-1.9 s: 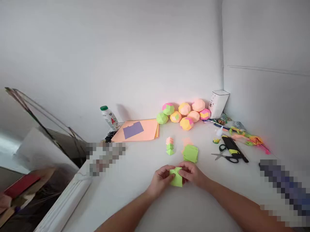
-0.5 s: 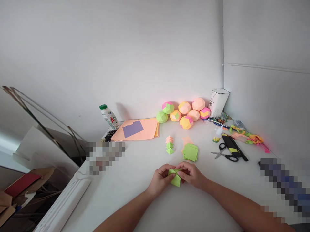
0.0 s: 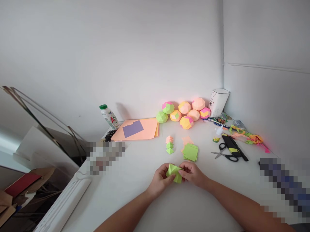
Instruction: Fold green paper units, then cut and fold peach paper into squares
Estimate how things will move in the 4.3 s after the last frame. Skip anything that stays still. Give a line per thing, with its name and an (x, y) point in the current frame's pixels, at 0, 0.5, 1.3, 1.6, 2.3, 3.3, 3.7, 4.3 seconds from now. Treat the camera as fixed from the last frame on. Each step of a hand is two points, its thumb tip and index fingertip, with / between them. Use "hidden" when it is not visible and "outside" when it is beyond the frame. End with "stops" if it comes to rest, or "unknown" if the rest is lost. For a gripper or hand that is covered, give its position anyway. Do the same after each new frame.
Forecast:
left hand: (177, 173)/(175, 170) (176, 175)/(172, 178) (175, 176)/(178, 168) (174, 176)/(177, 164) (177, 175)/(181, 179) (177, 176)/(177, 184) (177, 176)/(172, 186) (177, 177)/(172, 186)

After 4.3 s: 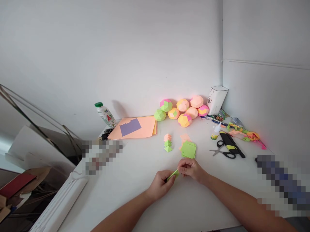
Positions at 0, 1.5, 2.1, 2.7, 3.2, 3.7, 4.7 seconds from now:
left hand: (175, 175)/(171, 184) (175, 172)/(173, 176) (173, 170)/(174, 175) (172, 169)/(175, 174) (171, 168)/(173, 175) (168, 167)/(173, 173) (174, 171)/(172, 176)

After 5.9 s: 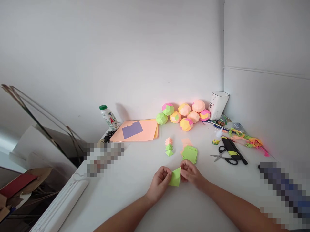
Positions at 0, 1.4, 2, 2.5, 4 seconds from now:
left hand: (172, 171)/(170, 175) (175, 180)/(178, 170) (175, 177)/(177, 173) (176, 178)/(181, 179) (178, 178)/(176, 178)
right hand: (180, 170)/(182, 171) (177, 178)/(182, 179) (177, 175)/(182, 178) (178, 175)/(182, 176) (176, 177)/(176, 176)

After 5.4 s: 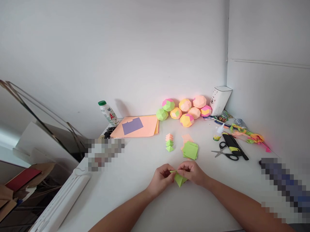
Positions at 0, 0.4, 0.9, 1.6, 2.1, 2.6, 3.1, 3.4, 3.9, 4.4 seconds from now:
green origami paper: (179, 178) (179, 176) (181, 178) (178, 172) (176, 170) (175, 174) stops
left hand: (176, 172)/(174, 173) (172, 168)/(169, 173) (178, 175)/(173, 177) (172, 165)/(171, 163) (171, 166)/(169, 163) (172, 165)/(172, 165) (176, 172)/(175, 167) stops
right hand: (177, 171)/(178, 174) (178, 170)/(179, 173) (179, 176)/(180, 176) (178, 168)/(180, 170) (180, 165)/(176, 166) (179, 169)/(176, 164) (177, 171)/(175, 170) stops

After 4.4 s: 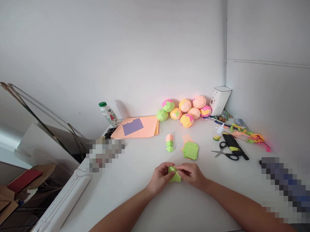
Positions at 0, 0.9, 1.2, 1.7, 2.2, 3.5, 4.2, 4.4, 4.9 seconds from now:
left hand: (176, 171)/(174, 167) (176, 172)/(178, 175) (176, 172)/(180, 174) (175, 172)/(180, 174) (176, 173)/(178, 178) (175, 169)/(174, 174) (173, 165)/(173, 170) (173, 166)/(169, 164) (175, 170)/(175, 168)
right hand: (178, 172)/(174, 169) (176, 172)/(177, 174) (177, 172)/(177, 174) (177, 172)/(178, 174) (178, 173)/(180, 178) (177, 172)/(180, 174) (178, 167)/(177, 166) (179, 168)/(178, 166) (178, 170)/(176, 168)

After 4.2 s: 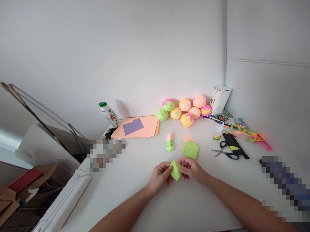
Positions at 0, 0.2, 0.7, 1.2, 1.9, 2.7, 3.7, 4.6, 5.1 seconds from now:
left hand: (173, 165)/(173, 169) (173, 166)/(170, 163) (175, 169)/(175, 167) (177, 172)/(177, 167) (178, 172)/(177, 167) (175, 170)/(177, 172) (176, 171)/(177, 172) (177, 171)/(174, 177) (176, 171)/(167, 184)
right hand: (179, 167)/(178, 165) (179, 167)/(178, 165) (179, 169)/(176, 168) (178, 170)/(177, 170) (178, 172)/(176, 172) (178, 171)/(177, 172) (178, 171)/(179, 174) (178, 173)/(181, 177) (179, 170)/(182, 177)

